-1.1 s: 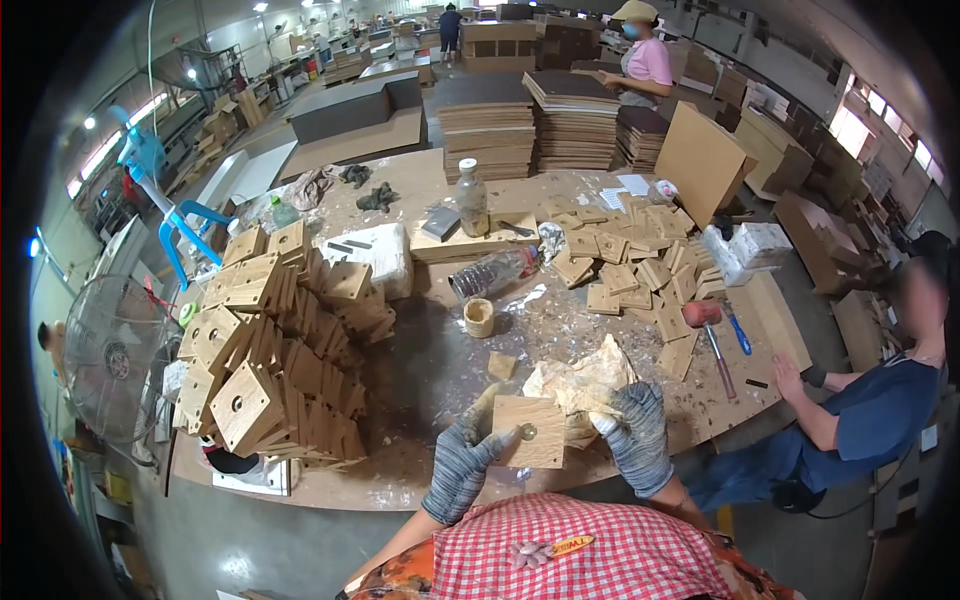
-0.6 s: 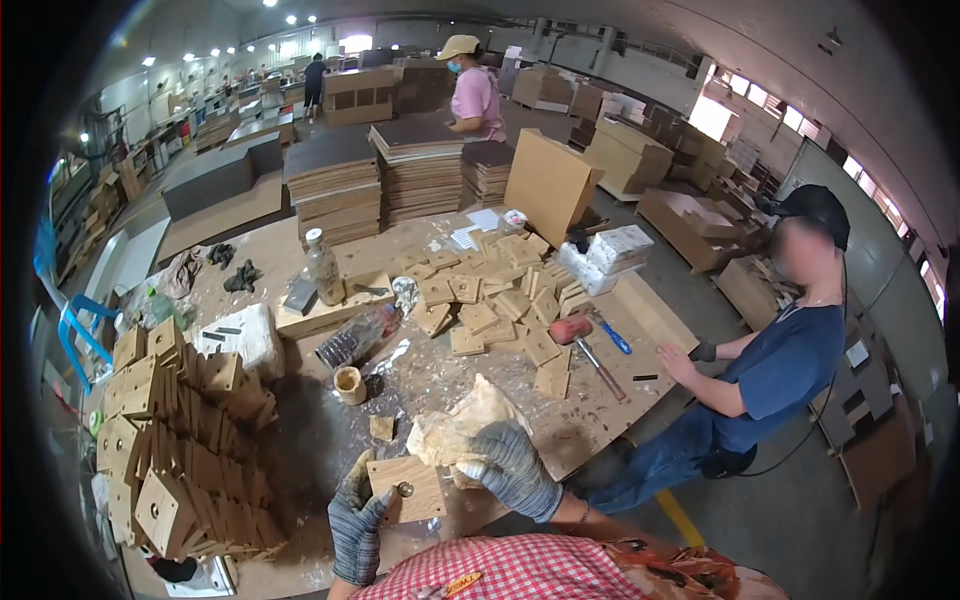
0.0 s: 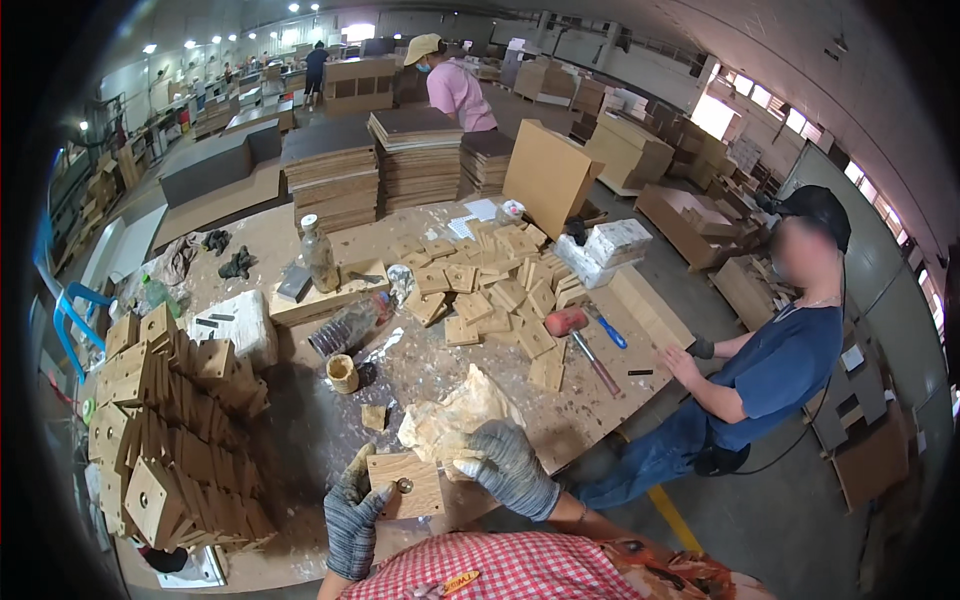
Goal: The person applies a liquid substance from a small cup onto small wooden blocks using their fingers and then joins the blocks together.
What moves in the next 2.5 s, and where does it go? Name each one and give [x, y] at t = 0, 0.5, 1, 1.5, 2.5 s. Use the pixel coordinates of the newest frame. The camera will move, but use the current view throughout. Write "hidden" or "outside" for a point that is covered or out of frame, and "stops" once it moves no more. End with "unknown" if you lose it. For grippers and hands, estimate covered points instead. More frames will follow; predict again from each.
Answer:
stained white rag: [461, 418] [445, 428] stops

